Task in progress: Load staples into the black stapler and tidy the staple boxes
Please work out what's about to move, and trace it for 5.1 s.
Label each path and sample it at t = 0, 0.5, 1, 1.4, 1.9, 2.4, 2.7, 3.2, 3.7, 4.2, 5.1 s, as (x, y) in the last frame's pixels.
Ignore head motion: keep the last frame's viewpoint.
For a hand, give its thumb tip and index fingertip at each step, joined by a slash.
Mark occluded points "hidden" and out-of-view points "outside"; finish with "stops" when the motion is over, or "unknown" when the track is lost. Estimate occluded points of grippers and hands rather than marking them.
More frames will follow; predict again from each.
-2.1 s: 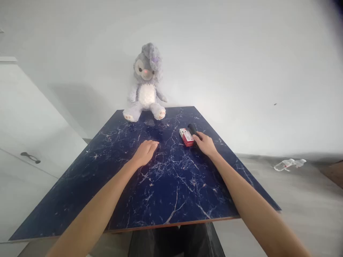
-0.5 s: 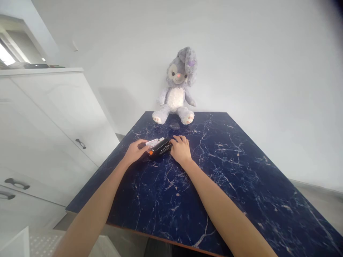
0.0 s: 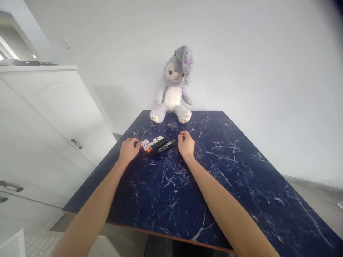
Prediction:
black stapler with orange button: (158, 147) (158, 145) (155, 147) (155, 147) (154, 147) (153, 147) stops
red and white staple box: hidden hidden hidden hidden hidden hidden hidden (134, 141) (140, 144) (135, 143) (152, 150)
left hand: (140, 142)/(139, 142) (156, 157)/(155, 144) (157, 157)/(155, 144) (157, 157)/(155, 144) (157, 157)/(155, 144) (144, 145)/(149, 143) (146, 145)/(148, 141) (131, 143)/(133, 141) (144, 145)/(145, 143) (135, 145)/(134, 143) (151, 150)/(155, 144)
right hand: (182, 135)/(180, 133) (176, 143)/(173, 138) (171, 144)/(168, 142) (166, 148)/(163, 144) (166, 148)/(161, 145) (166, 150)/(164, 151) (167, 149)/(163, 143) (166, 147)/(163, 143) (168, 145)/(166, 144) (171, 148)/(167, 147) (158, 147)/(157, 149)

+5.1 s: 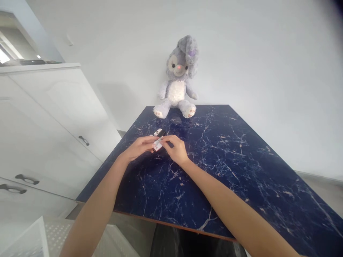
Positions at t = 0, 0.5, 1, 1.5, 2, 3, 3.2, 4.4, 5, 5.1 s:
black stapler with orange button: (163, 134) (163, 134) (163, 134) (163, 134) (163, 134) (163, 134) (163, 134) (163, 134) (159, 142) (159, 142)
red and white staple box: (158, 144) (160, 140) (157, 141) (159, 142) (161, 143) (159, 138) (153, 131) (146, 137) (146, 134) (146, 134)
left hand: (156, 145)/(160, 139) (158, 142)/(161, 136) (153, 140)/(156, 138) (155, 141)/(157, 139) (157, 143)/(158, 140) (155, 141)/(156, 134) (149, 134)/(149, 129) (144, 142)/(144, 137) (148, 142)/(154, 138) (148, 141)/(155, 138)
right hand: (164, 142)/(162, 143) (168, 137)/(167, 136) (168, 138)/(169, 138) (169, 140)/(169, 135) (168, 140)/(169, 135) (165, 143)/(162, 137) (167, 141)/(165, 135) (167, 143)/(165, 141) (168, 143)/(167, 135) (168, 144)/(169, 133)

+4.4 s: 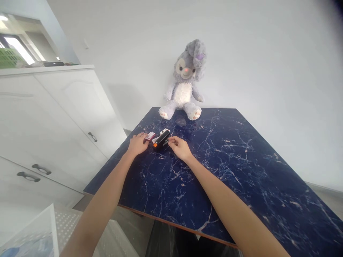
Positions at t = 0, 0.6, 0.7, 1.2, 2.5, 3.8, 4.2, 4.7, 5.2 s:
black stapler with orange button: (162, 139) (163, 140) (163, 141) (162, 140) (159, 135) (155, 137) stops
white box with black picture: (163, 132) (163, 132) (163, 132) (163, 132) (164, 143) (162, 140) stops
left hand: (148, 141)/(149, 136) (152, 141)/(159, 137) (153, 140)/(159, 137) (159, 142)/(162, 135) (156, 135)/(159, 132) (134, 130)/(140, 130) (134, 132)/(140, 131) (135, 131)/(141, 132) (143, 131)/(148, 135)
right hand: (170, 143)/(168, 141) (172, 143)/(171, 135) (172, 144)/(173, 133) (173, 145)/(172, 131) (166, 152)/(166, 149) stops

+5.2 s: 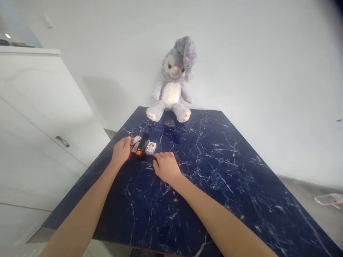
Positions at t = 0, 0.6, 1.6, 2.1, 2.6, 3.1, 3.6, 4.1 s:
black stapler with orange button: (142, 146) (142, 146) (142, 146) (143, 141) (161, 157) (165, 159) (177, 167) (181, 175)
white box with black picture: (151, 148) (151, 148) (151, 148) (151, 148) (171, 158) (182, 163) (189, 169) (194, 171)
red and white staple box: (136, 140) (136, 140) (136, 140) (136, 140) (136, 140) (151, 142) (170, 149) (173, 154)
red and white staple box: (136, 147) hidden (135, 146) (140, 149) (144, 152) (149, 155) (165, 163) (167, 153)
left hand: (127, 137)/(133, 141) (135, 142)/(136, 143) (132, 141)/(135, 142) (140, 146)/(142, 141) (162, 167)/(163, 160) (150, 138)/(154, 140) (168, 149)/(173, 149) (174, 156)/(175, 153)
right hand: (155, 159)/(154, 157) (154, 160)/(154, 158) (155, 159)/(153, 158) (159, 158)/(162, 142) (174, 168)/(169, 145) (188, 170)/(182, 156) (188, 177)/(191, 146) (190, 186)/(184, 152)

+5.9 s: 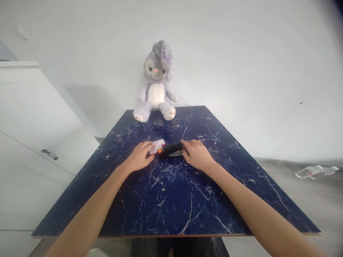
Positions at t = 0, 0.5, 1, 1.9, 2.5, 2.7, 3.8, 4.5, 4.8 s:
red and white staple box: (154, 149) (141, 145) (146, 144) (156, 143) (154, 147) (160, 148) (168, 155) (158, 149) (160, 151)
left hand: (153, 154)/(157, 148) (141, 151)/(143, 146) (151, 147)/(155, 146) (152, 145)/(151, 142) (154, 153)/(154, 146) (159, 156)/(158, 146) (161, 157)/(165, 151) (152, 147)/(155, 145) (155, 149)/(157, 147)
right hand: (185, 149)/(182, 146) (186, 147)/(182, 141) (185, 149)/(180, 143) (174, 158)/(168, 144) (172, 164)/(164, 161) (174, 159)/(170, 144) (172, 162)/(171, 149) (176, 156)/(174, 145) (178, 154)/(174, 152)

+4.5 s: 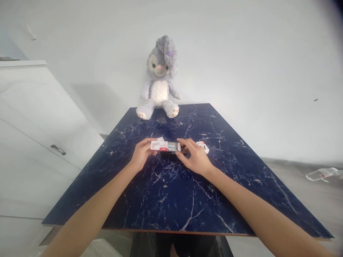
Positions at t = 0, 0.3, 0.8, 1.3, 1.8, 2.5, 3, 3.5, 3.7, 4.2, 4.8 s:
black stapler with orange button: (171, 153) (171, 153) (171, 153) (171, 153) (171, 153) (171, 153) (175, 148) (172, 147) (168, 147) stops
red and white staple box: (160, 146) (162, 148) (167, 151) (166, 150) (161, 143) (173, 159) (175, 169) stops
silver strip of staples: hidden hidden hidden (178, 144) (188, 133) (183, 141) (188, 139) (187, 146) (185, 146) hidden hidden
left hand: (154, 143)/(157, 142) (157, 145)/(159, 143) (160, 148)/(164, 145) (161, 147)/(163, 145) (155, 142)/(158, 140) (169, 161)/(171, 152) (161, 151)/(162, 150) (161, 153)/(159, 147) (158, 151)/(156, 146) (158, 152)/(158, 144) (158, 152)/(158, 145)
right hand: (178, 153)/(177, 142) (180, 151)/(177, 149) (180, 151)/(177, 153) (182, 148)/(178, 149) (190, 141)/(187, 137) (184, 144)/(186, 145) (194, 140)/(188, 140) (191, 148)/(192, 147) (195, 141)/(196, 141) (182, 147)/(182, 148) (184, 146)/(182, 145)

